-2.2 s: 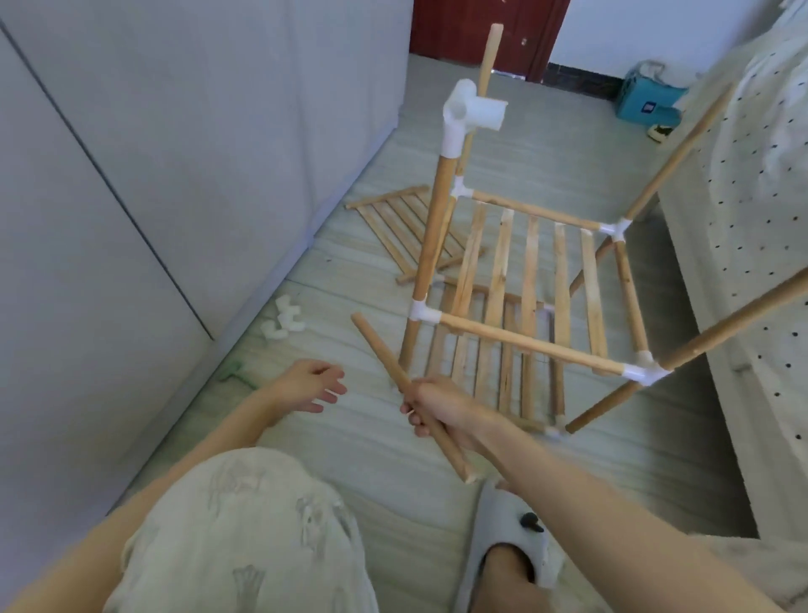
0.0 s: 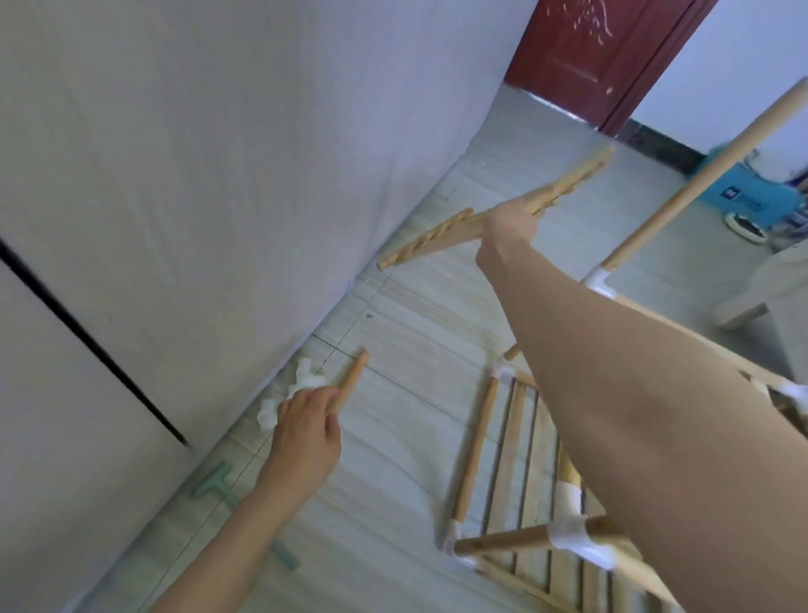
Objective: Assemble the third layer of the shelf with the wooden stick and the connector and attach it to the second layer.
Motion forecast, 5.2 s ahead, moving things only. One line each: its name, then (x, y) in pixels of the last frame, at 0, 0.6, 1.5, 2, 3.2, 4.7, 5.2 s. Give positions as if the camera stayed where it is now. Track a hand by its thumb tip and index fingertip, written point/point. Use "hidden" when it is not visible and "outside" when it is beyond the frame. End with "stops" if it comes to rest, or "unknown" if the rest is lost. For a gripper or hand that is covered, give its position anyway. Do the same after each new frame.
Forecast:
wooden stick: (322, 420) (350, 459) stops
slatted wooden panel: (486, 217) outside hidden outside outside outside outside
left hand: (329, 413)/(338, 392) (480, 305)/(501, 284) unknown

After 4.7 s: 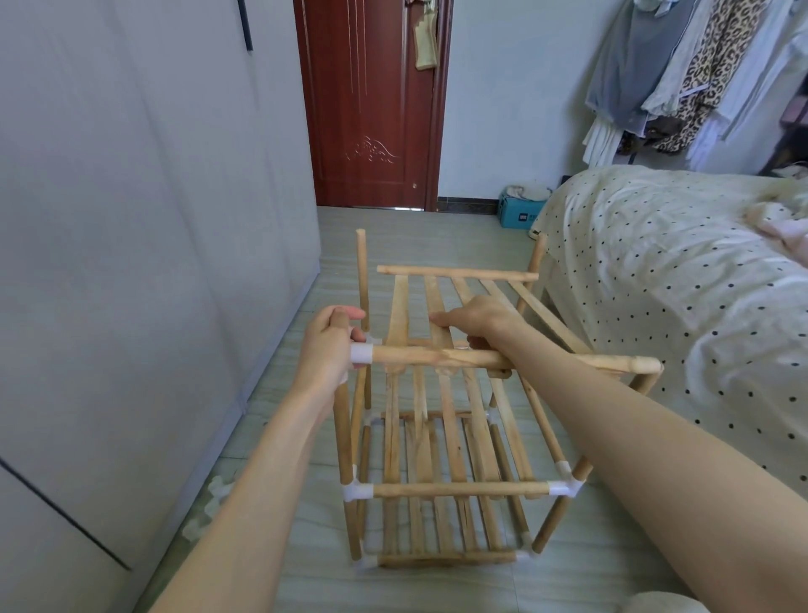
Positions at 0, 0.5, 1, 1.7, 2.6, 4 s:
slatted wooden panel: (470, 313) (475, 371) (482, 379) (482, 379) (492, 334) (505, 331)
wooden shelf frame with white joints: (448, 430) (448, 430) (448, 430) (448, 436) (426, 393) (449, 394)
left hand: (339, 312)/(363, 312) (353, 304)/(371, 305) (320, 317)/(369, 334) (358, 421)/(362, 406) (427, 448)/(439, 417) (298, 504)/(310, 506)
right hand: (431, 316)/(458, 328) (438, 360)/(461, 366) (464, 316)/(457, 318) (454, 493)/(432, 463) (514, 483)/(516, 456) (354, 516)/(357, 519)

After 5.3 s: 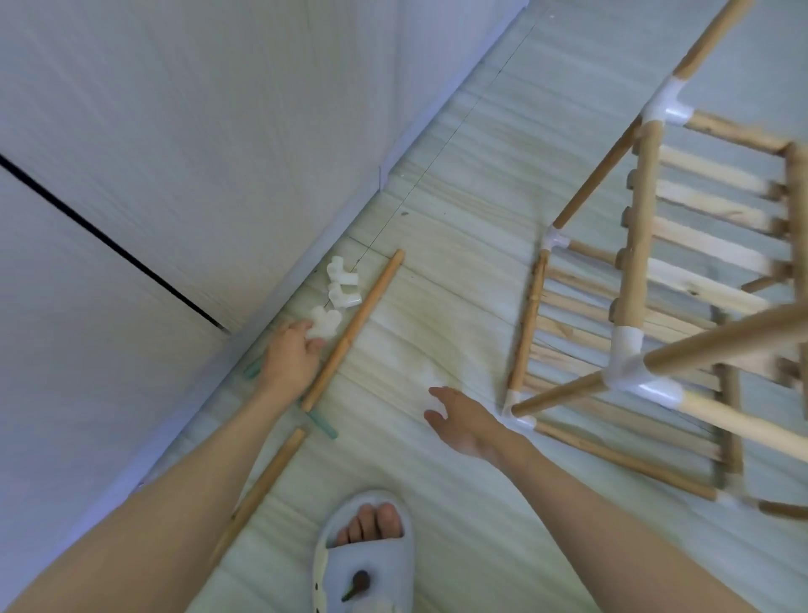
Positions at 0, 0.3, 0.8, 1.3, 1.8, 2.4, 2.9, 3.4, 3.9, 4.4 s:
white plastic connector: (323, 322) (391, 321) hidden hidden hidden hidden hidden hidden hidden hidden
left hand: (317, 336)/(308, 324) (382, 334)/(375, 309) unknown
right hand: (425, 405)/(428, 382) (441, 381)/(433, 367) unknown

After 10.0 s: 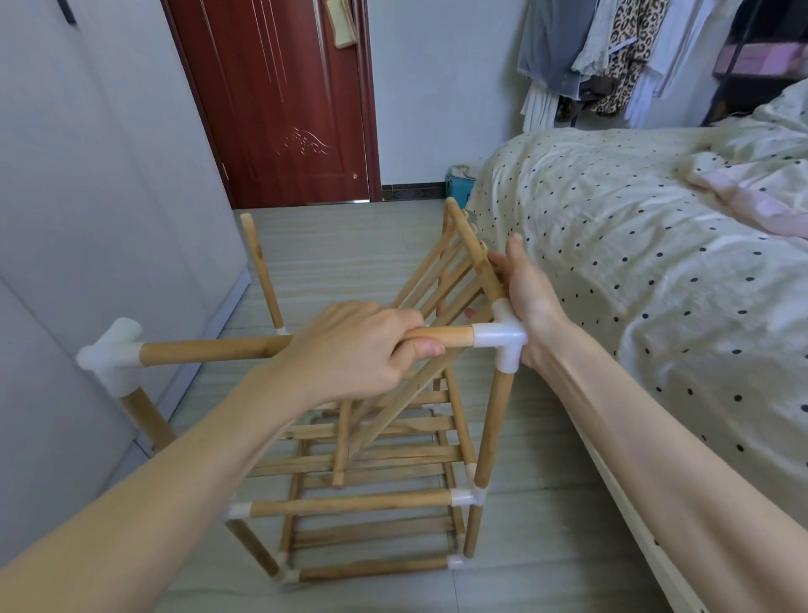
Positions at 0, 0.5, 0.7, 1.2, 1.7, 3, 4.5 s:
wooden stick: (309, 345) (314, 344) (306, 344) (325, 341) (335, 341) (427, 338) (433, 307)
slatted wooden panel: (423, 310) (423, 310) (423, 310) (400, 325) (408, 322) (356, 301) (302, 310)
wooden shelf frame with white joints: (366, 436) (366, 436) (366, 436) (358, 417) (362, 423) (334, 468) (306, 489)
white plastic connector: (112, 356) (112, 356) (119, 354) (130, 350) (139, 348) (313, 465) (446, 417)
left hand: (445, 339)/(415, 351) (383, 314)/(404, 316) (127, 264)/(164, 275) (119, 257)/(164, 263) (141, 250)/(190, 267) (291, 405)/(328, 425) (334, 385)/(324, 375)
right hand: (505, 232)/(466, 261) (462, 254)/(457, 255) (309, 287)/(317, 291) (472, 256)/(462, 254) (483, 248)/(464, 256) (407, 320)/(408, 325) (430, 337)/(413, 353)

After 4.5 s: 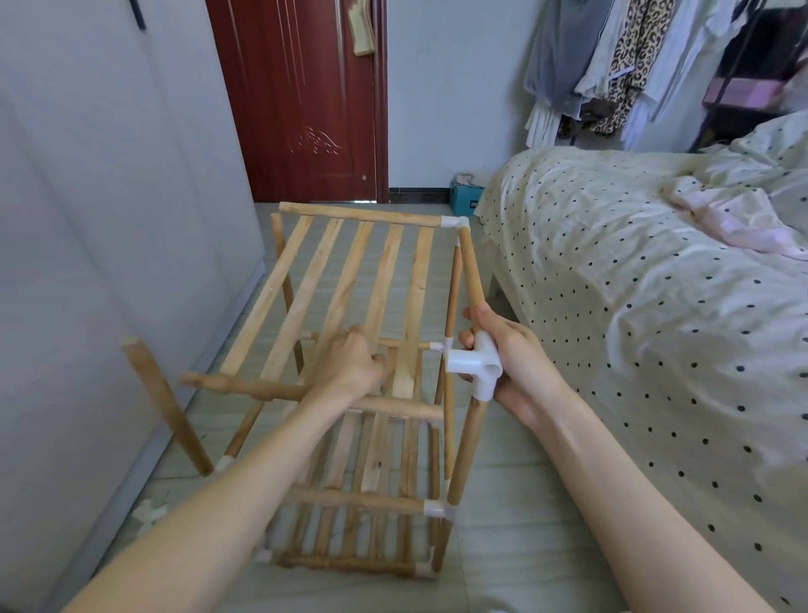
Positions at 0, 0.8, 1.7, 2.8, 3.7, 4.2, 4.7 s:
wooden stick: (473, 281) (476, 280) (474, 277) (464, 282) (460, 286) stops
slatted wooden panel: (347, 288) (346, 258) (337, 265) (317, 285) stops
left hand: (379, 348)/(368, 340) (374, 302)/(378, 292) (384, 297)/(380, 308) (453, 386)/(428, 352) (461, 362)/(434, 351) (454, 353)/(428, 350) (448, 353)/(423, 345)

